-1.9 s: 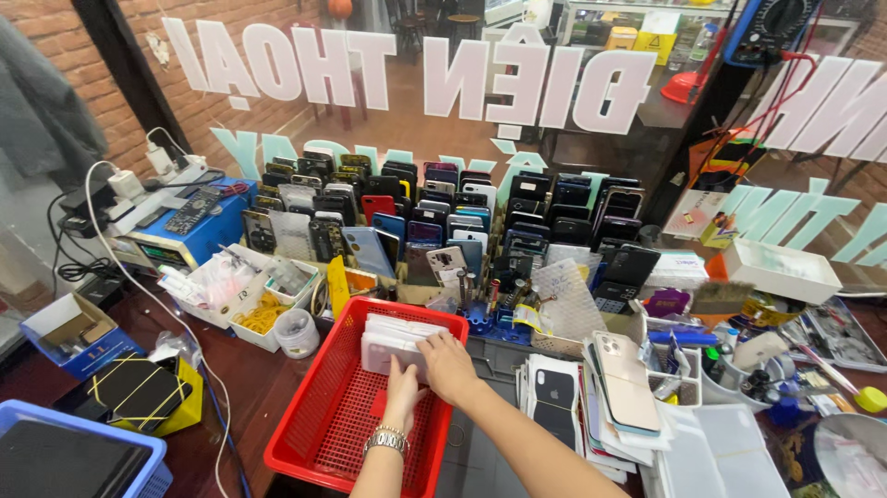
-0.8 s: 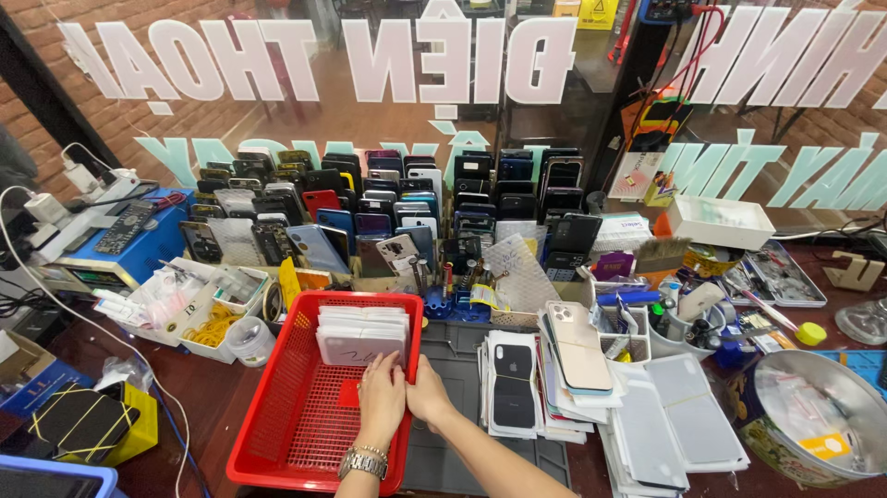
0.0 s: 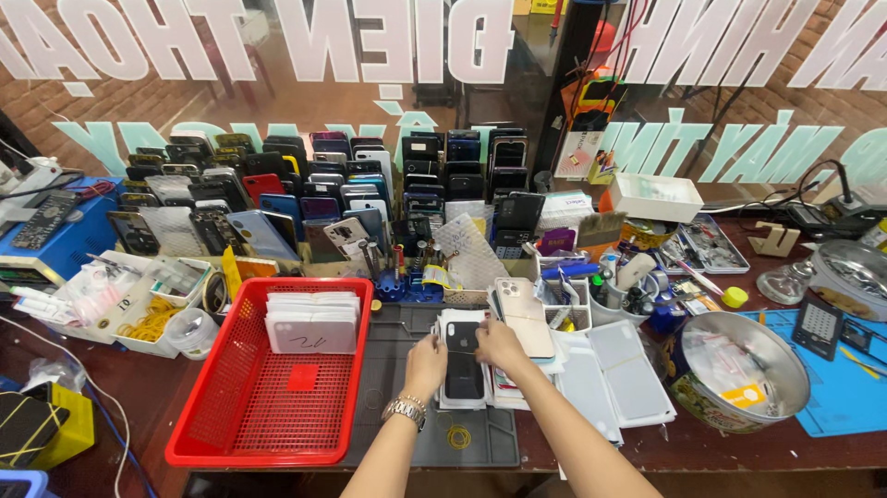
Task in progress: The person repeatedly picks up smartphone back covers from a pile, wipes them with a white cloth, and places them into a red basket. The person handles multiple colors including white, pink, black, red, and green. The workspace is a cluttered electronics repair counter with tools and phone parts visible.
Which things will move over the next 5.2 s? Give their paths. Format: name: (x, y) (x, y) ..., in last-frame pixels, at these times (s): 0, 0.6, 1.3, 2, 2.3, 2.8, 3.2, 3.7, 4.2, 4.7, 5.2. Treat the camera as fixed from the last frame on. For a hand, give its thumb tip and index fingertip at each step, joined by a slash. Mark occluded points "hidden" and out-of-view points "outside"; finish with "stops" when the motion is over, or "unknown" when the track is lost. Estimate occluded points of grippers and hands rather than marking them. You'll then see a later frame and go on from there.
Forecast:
stack of assorted phone back covers: (520, 324) (517, 317) (484, 313) (453, 378) (457, 387) (450, 374) (456, 369) (481, 380) (432, 350) (450, 351) (453, 350)
pale gold phone back cover: (524, 317) (520, 312) (486, 308) (454, 373) (460, 385) (454, 370) (462, 369) (481, 380) (435, 347) (471, 349) (481, 354)
left hand: (442, 340)/(438, 336) (489, 336)/(487, 327) (468, 299)/(494, 303) (457, 368)/(466, 359) (467, 374)/(468, 364) (456, 371)/(468, 355) (462, 372)/(468, 350) (478, 388)/(504, 367) (437, 347)/(449, 337) (438, 343)/(456, 344) (441, 342)/(448, 337)
right hand: (478, 329)/(479, 326) (500, 333)/(541, 306) (480, 336)/(500, 299) (458, 348)/(461, 353) (439, 330)/(444, 336) (470, 291)/(471, 300) (477, 284)/(480, 289) (490, 296)/(480, 296) (474, 367)/(481, 375) (471, 345)/(468, 334) (482, 339)/(476, 331)

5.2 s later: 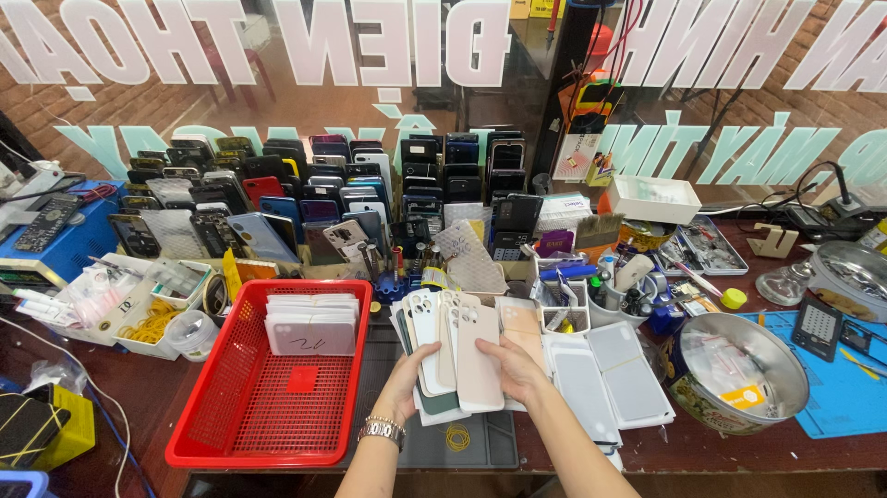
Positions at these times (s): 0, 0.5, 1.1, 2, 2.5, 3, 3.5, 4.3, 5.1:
stack of assorted phone back covers: (449, 353) (442, 351) (444, 350) (483, 330) (452, 331) (419, 337) (445, 328) (455, 345) (445, 354)
pale gold phone back cover: (477, 357) (471, 348) (471, 349) (497, 330) (466, 329) (434, 337) (459, 326) (472, 344) (459, 355)
white phone back cover: (431, 343) (437, 340) (440, 336) (470, 314) (436, 314) (403, 324) (431, 316) (436, 340) (430, 343)
stack of white protective sleeves: (405, 340) (407, 348) (403, 350) (409, 373) (384, 334) (331, 383) (323, 358) (408, 375) (395, 374)
left hand: (437, 345)/(445, 340) (426, 339)/(437, 337) (412, 331)/(424, 326) (405, 355)/(380, 345) (369, 320)/(348, 307) (325, 372)/(311, 360) (320, 345)/(303, 342) (406, 361)/(382, 342) (446, 343)/(437, 335)
right hand: (478, 341)/(472, 334) (474, 340)/(466, 334) (473, 344)/(466, 332) (498, 329)/(502, 307) (466, 329)/(463, 316) (433, 334)/(429, 319) (459, 322)/(456, 310) (466, 344)/(472, 326) (455, 353)/(480, 332)

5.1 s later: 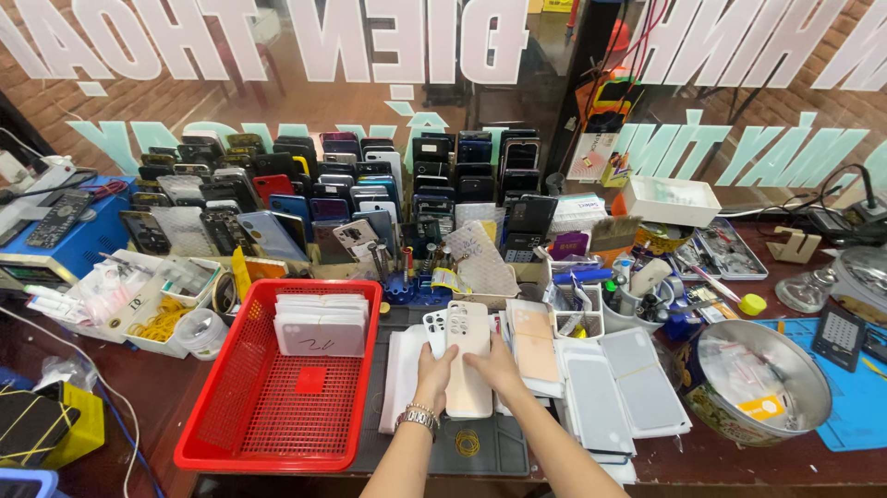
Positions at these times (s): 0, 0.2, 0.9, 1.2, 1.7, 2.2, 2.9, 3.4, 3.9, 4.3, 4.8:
stack of assorted phone back covers: (455, 357) (462, 356) (467, 353) (465, 361) (459, 360) (468, 363) (469, 363) (472, 367) (470, 357) (471, 355) (454, 356)
white phone back cover: (439, 346) (447, 344) (452, 350) (449, 356) (441, 356) (451, 354) (455, 353) (456, 358) (455, 346) (457, 343) (439, 342)
left hand: (455, 346)/(446, 338) (460, 346)/(445, 337) (444, 354)/(436, 345) (420, 363)/(410, 349) (411, 382)/(372, 357) (415, 384)/(387, 367) (470, 411)/(448, 408) (467, 394)/(448, 391) (464, 375)/(441, 379) (470, 364)/(465, 358) (448, 363)/(448, 353)
right hand: (464, 356)/(489, 335) (473, 363)/(495, 330) (455, 380)/(481, 340) (457, 375)/(478, 332) (440, 384)/(439, 358) (439, 398)/(432, 364) (445, 374)/(442, 343) (468, 352)/(487, 316) (464, 353)/(485, 316) (468, 347)/(491, 315) (464, 340)/(484, 334)

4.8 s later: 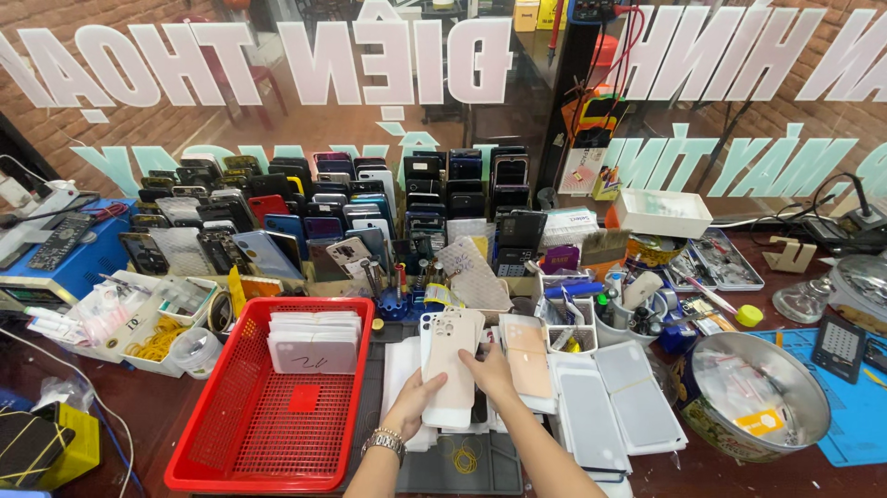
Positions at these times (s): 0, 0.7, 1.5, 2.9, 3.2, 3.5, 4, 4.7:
stack of assorted phone back covers: (446, 368) (518, 370) (518, 355) (530, 358) stops
pale gold phone back cover: (452, 368) (529, 371) (528, 356) (494, 347) (479, 344) (476, 345) (474, 348) (457, 374)
white phone back cover: (430, 354) (496, 357) (508, 342) (532, 362) stops
left hand: (444, 375)/(445, 366) (509, 369)/(495, 360) (469, 340)/(457, 330) (466, 330)/(474, 334) (436, 372)/(419, 357) (428, 390)/(419, 386) (426, 375)/(415, 379) (404, 344)/(400, 338)
right hand: (461, 352)/(482, 346) (519, 355)/(531, 337) (523, 353)/(537, 348) (500, 336)/(510, 322) (487, 335)/(487, 330) (484, 335)/(485, 331) (482, 338)/(480, 336) (451, 369)/(452, 355)

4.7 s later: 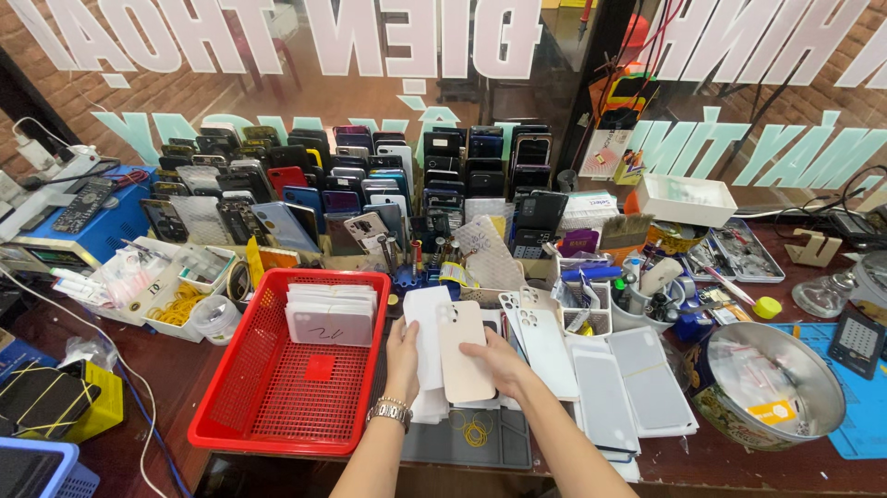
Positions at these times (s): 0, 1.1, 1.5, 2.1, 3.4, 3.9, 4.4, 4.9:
pale gold phone back cover: (466, 351) (485, 299) (463, 329) (467, 339) (415, 338) (324, 376) (332, 394) (334, 391)
white protective sleeve: (428, 338) (445, 374) (446, 395) (467, 342) (415, 338) (324, 376) (332, 396) (334, 391)
white protective sleeve: hidden hidden hidden hidden hidden hidden (294, 332) (426, 339)
left hand: (414, 320)/(410, 315) (453, 335)/(460, 338) (452, 337)/(459, 349) (434, 340)/(419, 334) (401, 317)/(408, 315) (326, 357)/(313, 360) (302, 343)/(265, 309) (417, 326)/(408, 321)
right hand: (460, 347)/(461, 333) (493, 302)/(500, 281) (479, 304)/(489, 277) (479, 317)/(497, 286) (432, 307)/(432, 304) (344, 378)/(337, 362) (333, 384)/(332, 381) (453, 324)/(447, 331)

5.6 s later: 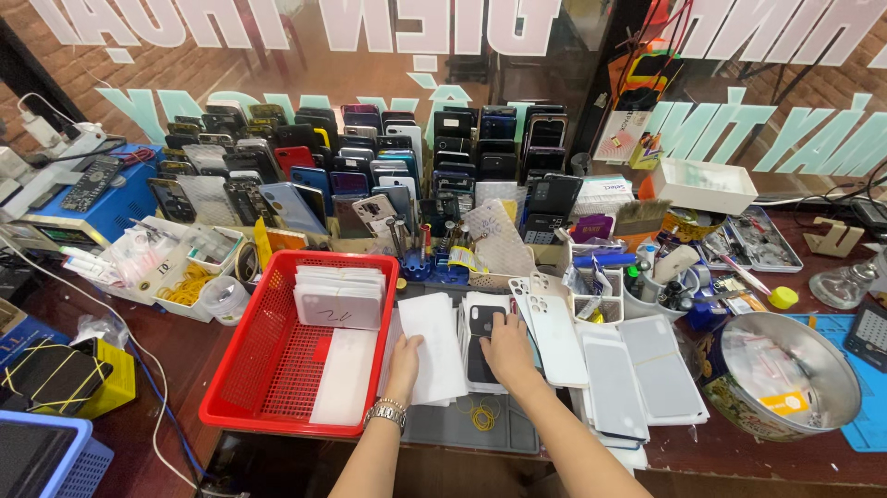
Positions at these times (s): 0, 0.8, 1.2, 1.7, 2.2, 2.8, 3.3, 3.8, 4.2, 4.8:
pile of sleeved covers topped by a black cover: (486, 343) (475, 336) (451, 328) (499, 361) stops
white phone back cover: (557, 339) (557, 339) (557, 339) (557, 339) (556, 331) (553, 336) (532, 248) (509, 277) (486, 317) (431, 311)
white protective sleeve: (432, 349) (452, 377) (450, 383) (472, 322) (479, 333) (481, 345) (480, 347) (473, 353) (474, 358) (433, 311)
left hand: (418, 337)/(423, 336) (437, 364)/(434, 350) (437, 365)/(433, 352) (453, 304)/(457, 306) (482, 305)/(483, 301) (483, 313)/(485, 317) (496, 331)/(496, 329) (480, 322)/(484, 324) (475, 308)/(483, 313) (424, 306)/(425, 299)
right hand: (481, 341)/(494, 318) (475, 340)/(485, 288) (456, 346)/(458, 300) (479, 325)/(470, 318) (532, 325)/(565, 310) (530, 326)/(570, 284) (556, 245)/(564, 228) (534, 262)/(539, 247) (501, 288)/(499, 260) (447, 294)/(449, 273)

